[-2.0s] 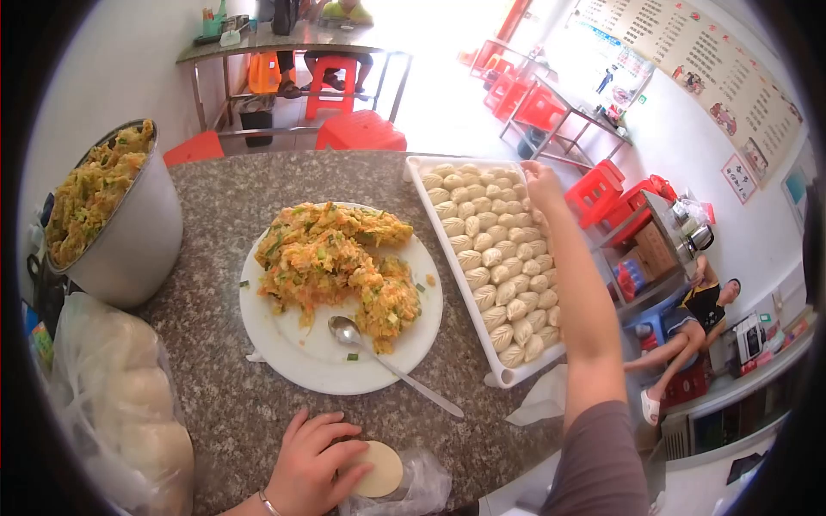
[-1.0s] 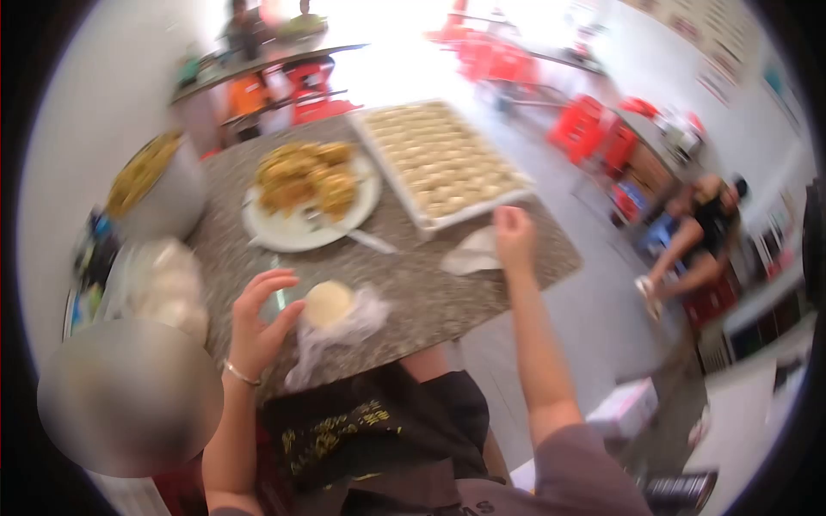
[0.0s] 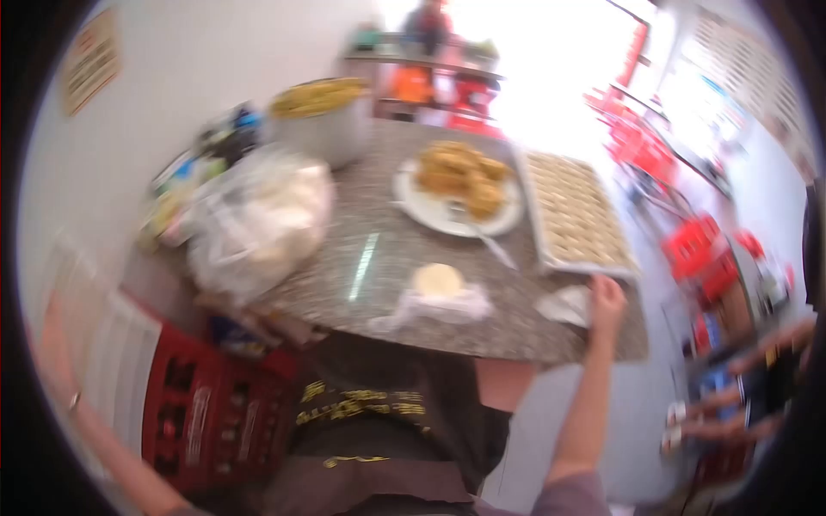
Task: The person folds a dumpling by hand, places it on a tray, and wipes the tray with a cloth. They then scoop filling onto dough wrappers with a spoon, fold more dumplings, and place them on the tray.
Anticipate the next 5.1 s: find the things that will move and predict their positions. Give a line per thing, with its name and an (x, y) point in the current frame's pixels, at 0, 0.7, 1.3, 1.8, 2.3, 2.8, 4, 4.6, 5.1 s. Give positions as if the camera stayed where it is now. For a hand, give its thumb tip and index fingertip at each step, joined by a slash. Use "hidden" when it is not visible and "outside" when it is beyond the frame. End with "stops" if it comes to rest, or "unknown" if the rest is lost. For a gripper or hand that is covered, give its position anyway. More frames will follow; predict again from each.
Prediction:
white plastic tray: (75, 329) (72, 290) (235, 159) (477, 222) (517, 243) (558, 251) (587, 234) (582, 225) (582, 225)
small white cloth: (564, 306) (564, 306) (571, 312) (628, 339) (598, 288) (558, 201) hidden (593, 319) (600, 201)
right hand: (598, 277)/(595, 277) (590, 281)/(587, 281) (565, 316)/(569, 306) (629, 345)/(637, 330) (602, 298)/(604, 279) (541, 253)/(531, 230) (604, 317)/(606, 317) (596, 318)/(597, 315) (603, 195)/(605, 193)

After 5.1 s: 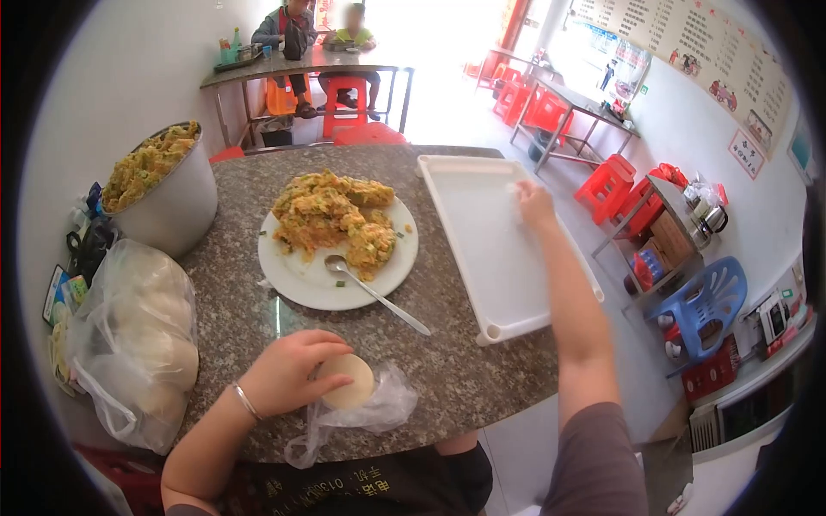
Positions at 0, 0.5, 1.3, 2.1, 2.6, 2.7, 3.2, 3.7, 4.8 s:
small white cloth: (515, 193) (486, 204) (563, 329) (557, 320) stops
metal spoon: (372, 292) (372, 292) (372, 292) (372, 292) (368, 261) (384, 268) (355, 289) (346, 305) (331, 290)
round dough wrapper for a dumpling: (346, 381) (346, 381) (339, 377) (315, 362) (304, 337) (297, 337) (313, 336) (293, 314) (291, 317)
left hand: (350, 381)/(346, 356) (343, 380)/(339, 354) (336, 373)/(331, 350) (303, 331)/(304, 323) (286, 325)/(298, 313) (282, 323)/(296, 315) (288, 319)/(317, 317) (262, 296)/(297, 292) (260, 298)/(290, 299)
right hand: (517, 184)/(518, 180) (485, 204)/(487, 198) (561, 332)/(578, 306) (560, 310)/(574, 273) (400, 300)/(388, 273) (413, 305)/(401, 280) (391, 320)/(377, 299) (386, 338)/(369, 317) (366, 319)/(352, 298)

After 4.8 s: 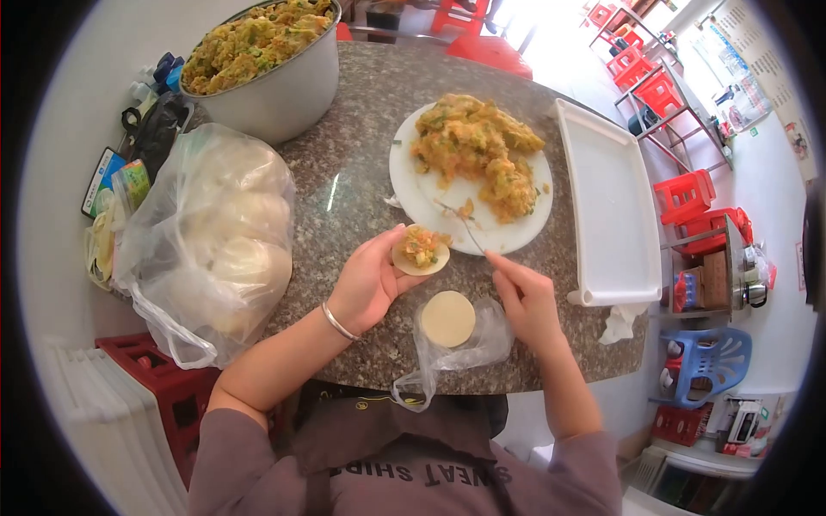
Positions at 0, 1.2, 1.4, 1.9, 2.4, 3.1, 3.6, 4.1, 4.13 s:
metal spoon: (470, 235) (485, 207) stops
round dough wrapper for a dumpling: (421, 252) (467, 213) (481, 224) (477, 228) (476, 243) (479, 245) (477, 248) stops
left hand: (395, 227)/(421, 230) (461, 235)/(458, 197) (480, 238)/(479, 208) (466, 242)/(472, 224) (467, 250)/(467, 230) (469, 250)/(473, 237) (469, 254)/(467, 243) (476, 259)/(476, 249) (474, 258)/(474, 247)
right hand: (498, 276)/(491, 252) (494, 229)/(492, 215) (502, 227)/(498, 218) (493, 239)/(494, 229) (496, 247)/(499, 242) stops

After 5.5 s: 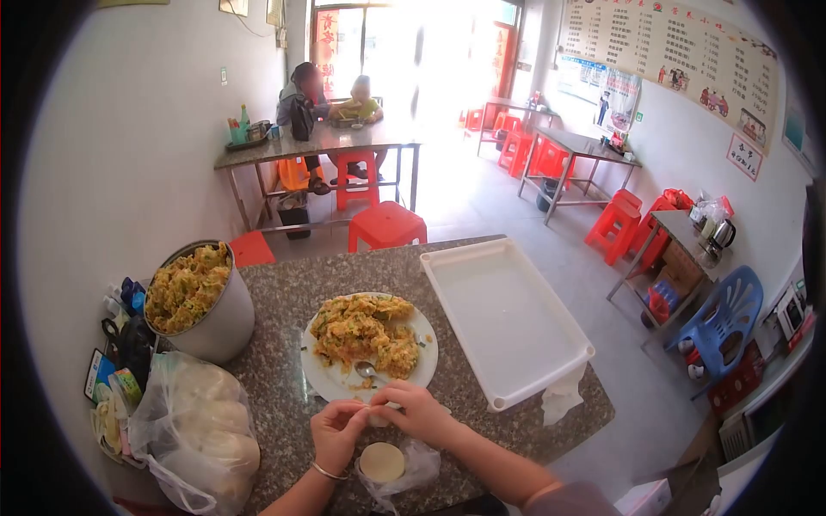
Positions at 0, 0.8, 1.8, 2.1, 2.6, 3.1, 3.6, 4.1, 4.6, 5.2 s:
round dough wrapper for a dumpling: (377, 417) (382, 413) (373, 417) (375, 410) (376, 411) (511, 365) (489, 392) stops
left hand: (367, 415)/(365, 408) (368, 412)/(366, 406) (361, 409)/(360, 405) (362, 407)/(370, 397) (354, 405)/(377, 394) (384, 462)/(382, 441) (372, 459)/(364, 447) (370, 462)/(361, 451) (372, 462)/(361, 450) (377, 466)/(369, 448)
right hand: (378, 410)/(379, 406) (380, 404)/(383, 402) (373, 408)/(375, 404) (378, 401)/(381, 395) (386, 398)/(380, 385) (505, 373)/(509, 356) (490, 390)/(486, 381) (381, 450)/(379, 442) (384, 446)/(385, 441) (383, 463)/(383, 456)

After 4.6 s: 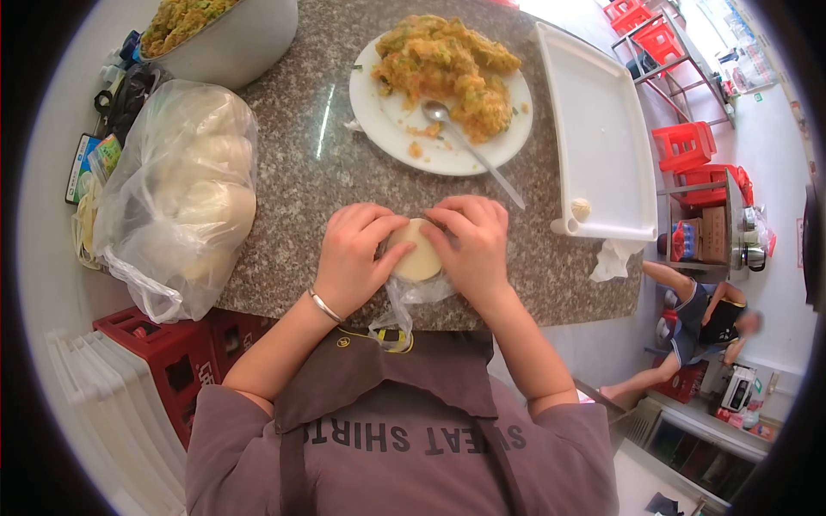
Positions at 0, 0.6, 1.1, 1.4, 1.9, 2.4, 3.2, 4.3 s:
metal spoon: (472, 152) (472, 152) (472, 152) (472, 152) (472, 152) (472, 152) (482, 158) (424, 182)
round dough wrapper for a dumpling: (417, 250) (416, 253) (417, 251) (423, 244) (424, 245) (365, 224) (379, 202) (389, 174)
left hand: (409, 247)/(400, 226) (414, 254)/(412, 226) (416, 247)/(405, 230) (431, 272)/(416, 263) (424, 266)/(419, 257) (322, 201)/(348, 203) (360, 189)/(383, 179) (357, 152)/(395, 148)
right hand: (431, 227)/(436, 220) (425, 253)/(429, 242) (438, 245)/(442, 236) (442, 246)/(440, 229) (438, 251)/(435, 231) (457, 255)/(460, 241) (505, 199)/(501, 177) (469, 219)/(458, 199)

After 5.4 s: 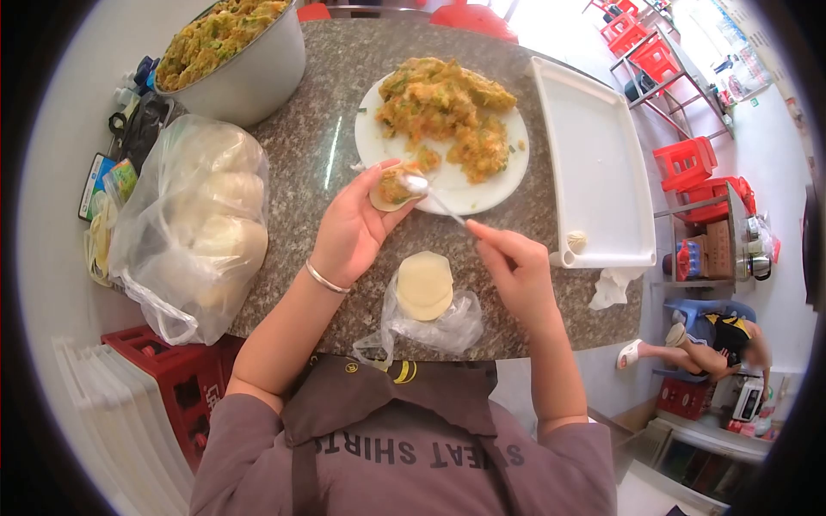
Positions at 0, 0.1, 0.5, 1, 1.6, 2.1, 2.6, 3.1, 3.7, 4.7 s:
metal spoon: (443, 206) (455, 192) (471, 183) (472, 175) (474, 163) stops
round dough wrapper for a dumpling: (396, 188) (399, 184) (410, 170) (447, 168) (455, 179) (452, 187) (452, 187) (458, 195) (458, 196) (466, 204)
left hand: (368, 168)/(398, 162) (370, 165)/(399, 159) (404, 171)/(414, 151) (448, 184)/(442, 154) (447, 193)/(451, 184) (450, 199)/(443, 183) (443, 200)/(445, 191) (450, 201)/(449, 192) stops
right hand: (482, 250)/(470, 225) (491, 237)/(484, 212) (497, 222)/(493, 201) (474, 173)/(470, 163) (472, 184)/(472, 180) (470, 189)/(475, 184) stops

